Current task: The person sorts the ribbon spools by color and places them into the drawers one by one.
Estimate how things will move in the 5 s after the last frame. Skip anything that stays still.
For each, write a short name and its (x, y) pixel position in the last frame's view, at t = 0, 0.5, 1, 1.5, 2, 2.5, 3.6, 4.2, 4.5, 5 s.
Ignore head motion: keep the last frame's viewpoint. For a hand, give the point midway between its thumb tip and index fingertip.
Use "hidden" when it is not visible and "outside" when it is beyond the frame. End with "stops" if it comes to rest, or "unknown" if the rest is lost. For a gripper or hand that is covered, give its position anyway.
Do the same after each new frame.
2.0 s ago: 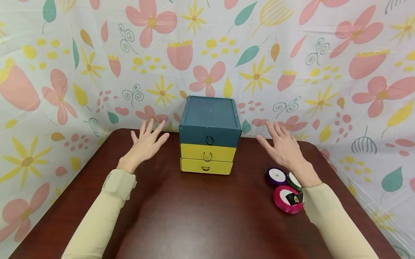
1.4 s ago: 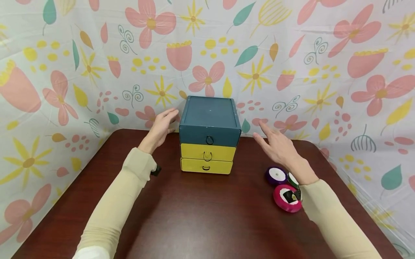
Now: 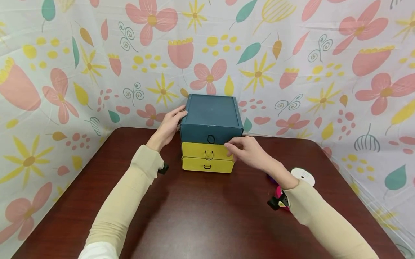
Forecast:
teal drawer: (211, 135) (211, 135) (211, 135) (211, 135) (212, 136) (211, 139) (211, 144) (212, 147) (211, 149) (211, 153)
right hand: (231, 149) (219, 144) (217, 144) (218, 145) (218, 147) (218, 150) (218, 156) (218, 161) (218, 165) (217, 170)

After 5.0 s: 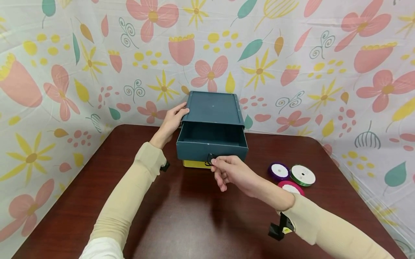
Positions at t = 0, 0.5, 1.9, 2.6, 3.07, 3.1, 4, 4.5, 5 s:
purple ribbon spool: (279, 171) (279, 171) (279, 171) (279, 171) (279, 171) (279, 171) (276, 171) (275, 170) (270, 164)
right hand: (219, 167) (220, 172) (242, 170) (275, 145) (281, 149) (281, 149) (279, 170) (279, 170) (273, 162)

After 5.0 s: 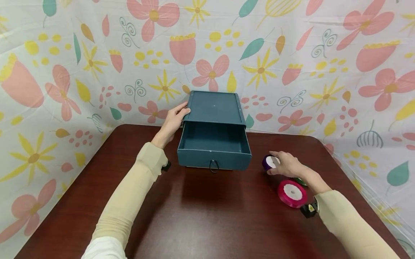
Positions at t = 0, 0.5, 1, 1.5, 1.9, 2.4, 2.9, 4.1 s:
purple ribbon spool: (272, 163) (268, 153) (267, 144) (266, 136) (261, 131) (246, 130) (233, 131) (218, 140)
right hand: (275, 162) (271, 152) (269, 142) (266, 134) (261, 128) (247, 129) (232, 132) (220, 141)

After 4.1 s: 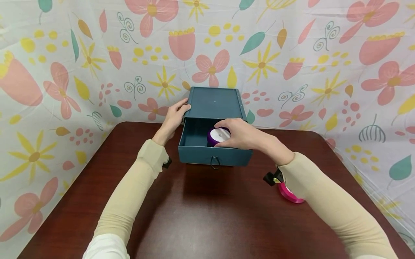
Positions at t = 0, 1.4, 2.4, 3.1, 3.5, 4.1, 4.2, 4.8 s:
teal drawer: (215, 153) (215, 153) (215, 152) (215, 150) (215, 146) (215, 142) (215, 141) (215, 136)
right hand: (221, 138) (228, 156) (218, 177) (223, 173) (225, 169) (222, 160) (222, 158) (221, 149)

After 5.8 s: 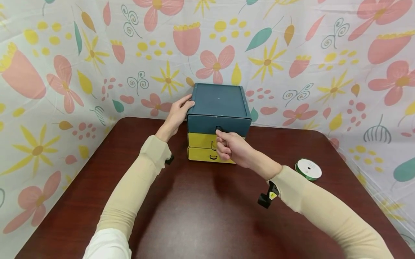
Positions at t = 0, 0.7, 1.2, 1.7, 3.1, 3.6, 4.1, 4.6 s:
yellow drawer: (214, 142) (214, 142) (214, 142) (215, 142) (216, 148) (216, 151) (216, 154) (215, 158)
right hand: (225, 138) (222, 149) (221, 153) (220, 151) (220, 159) (220, 164) (221, 169) (220, 173)

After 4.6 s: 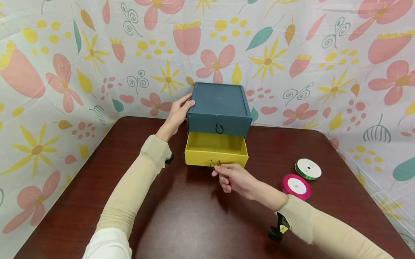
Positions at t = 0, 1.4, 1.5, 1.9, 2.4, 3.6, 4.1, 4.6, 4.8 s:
pink ribbon spool: (296, 186) (296, 186) (296, 186) (296, 186) (296, 186) (294, 187) (294, 186) (290, 184) (286, 181)
right hand: (221, 172) (225, 184) (229, 183) (254, 173) (281, 164) (296, 187) (299, 186) (294, 183) (291, 180)

